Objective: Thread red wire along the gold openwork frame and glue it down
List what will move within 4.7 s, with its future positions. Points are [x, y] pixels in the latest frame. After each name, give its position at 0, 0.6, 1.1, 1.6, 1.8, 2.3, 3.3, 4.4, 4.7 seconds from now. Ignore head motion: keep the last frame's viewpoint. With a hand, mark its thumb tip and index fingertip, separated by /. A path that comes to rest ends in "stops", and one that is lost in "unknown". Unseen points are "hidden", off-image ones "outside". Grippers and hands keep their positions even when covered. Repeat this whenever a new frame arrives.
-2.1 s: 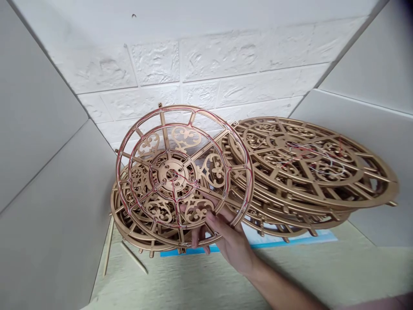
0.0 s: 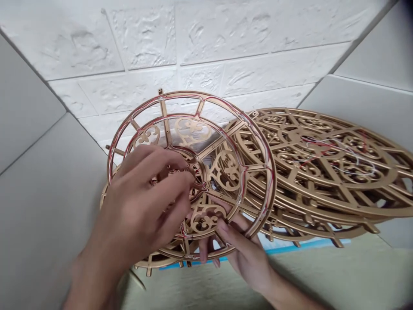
round gold openwork frame with red wire: [184, 177] [182, 176] [183, 178] [181, 181] [180, 182] stops
left hand: [182, 183]/[191, 187] [180, 199]/[197, 193] [180, 199]/[194, 196] [180, 195]/[190, 200] [179, 195]/[187, 203] [173, 193]/[186, 206] [177, 195]/[194, 201] [182, 199]/[194, 198] [182, 198]/[194, 199]

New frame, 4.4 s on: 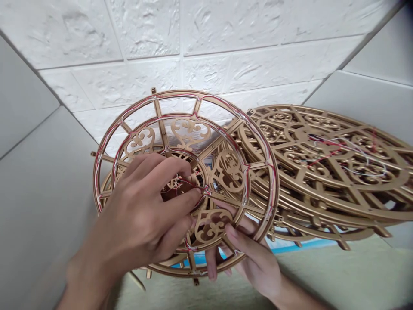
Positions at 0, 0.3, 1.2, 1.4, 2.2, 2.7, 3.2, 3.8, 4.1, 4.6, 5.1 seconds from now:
left hand: [186, 201]/[198, 199] [185, 200]/[198, 201] [191, 203]/[202, 199] [193, 202]/[203, 199] [182, 200]/[200, 206] [188, 201]/[204, 205] [190, 199]/[201, 206] [187, 199]/[202, 208] [186, 200]/[199, 202] [194, 198]/[198, 200] [189, 199]/[202, 199]

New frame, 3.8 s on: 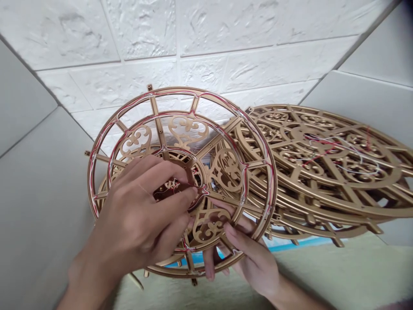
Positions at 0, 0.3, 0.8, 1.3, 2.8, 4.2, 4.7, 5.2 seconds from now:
left hand: [182, 198]/[197, 206] [182, 199]/[194, 201] [190, 197]/[194, 199] [185, 198]/[198, 198] [186, 195]/[195, 196] [179, 184]/[194, 178] [176, 178]/[192, 168] [177, 180]/[192, 168]

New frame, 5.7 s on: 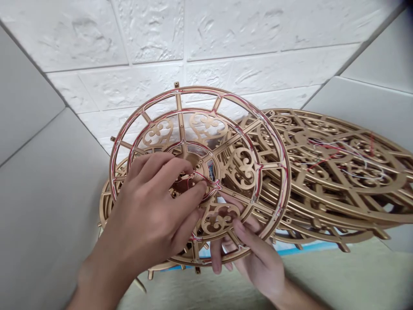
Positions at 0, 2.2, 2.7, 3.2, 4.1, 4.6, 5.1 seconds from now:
round gold openwork frame with red wire: [192, 177] hidden hidden hidden [179, 189] [168, 232] [163, 233]
left hand: [196, 196]/[205, 188] [258, 244]/[263, 192] [257, 254]/[259, 189] [227, 208]/[240, 200] [218, 211]/[234, 194] [149, 170]/[140, 136] [120, 148]/[104, 180]

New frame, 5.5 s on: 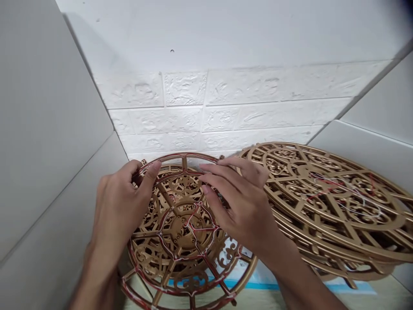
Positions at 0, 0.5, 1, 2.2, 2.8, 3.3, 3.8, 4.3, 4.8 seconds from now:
round gold openwork frame with red wire: [187, 229] [188, 229] [188, 225] [192, 238] [193, 236] [195, 240] [197, 239] [195, 236] [194, 236]
left hand: [156, 164]/[141, 187] [156, 164]/[141, 189] [150, 161]/[138, 186] [178, 183]/[175, 173] [178, 182]/[177, 174] [177, 183]/[176, 176] [179, 189]/[191, 190] [180, 193]/[193, 193] [181, 195]/[195, 193]
right hand: [205, 183]/[198, 181] [225, 177]/[213, 180] [241, 177]/[224, 170] [210, 189]/[195, 189] [212, 190]/[196, 189] [207, 192]/[195, 195] [212, 189]/[198, 189] [208, 189]/[197, 189] [210, 189]/[199, 192]

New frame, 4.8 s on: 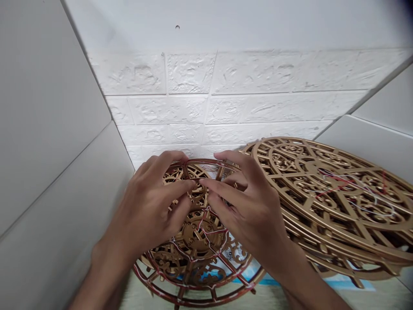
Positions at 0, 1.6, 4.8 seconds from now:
round gold openwork frame with red wire: [197, 232] [200, 233] [208, 246]

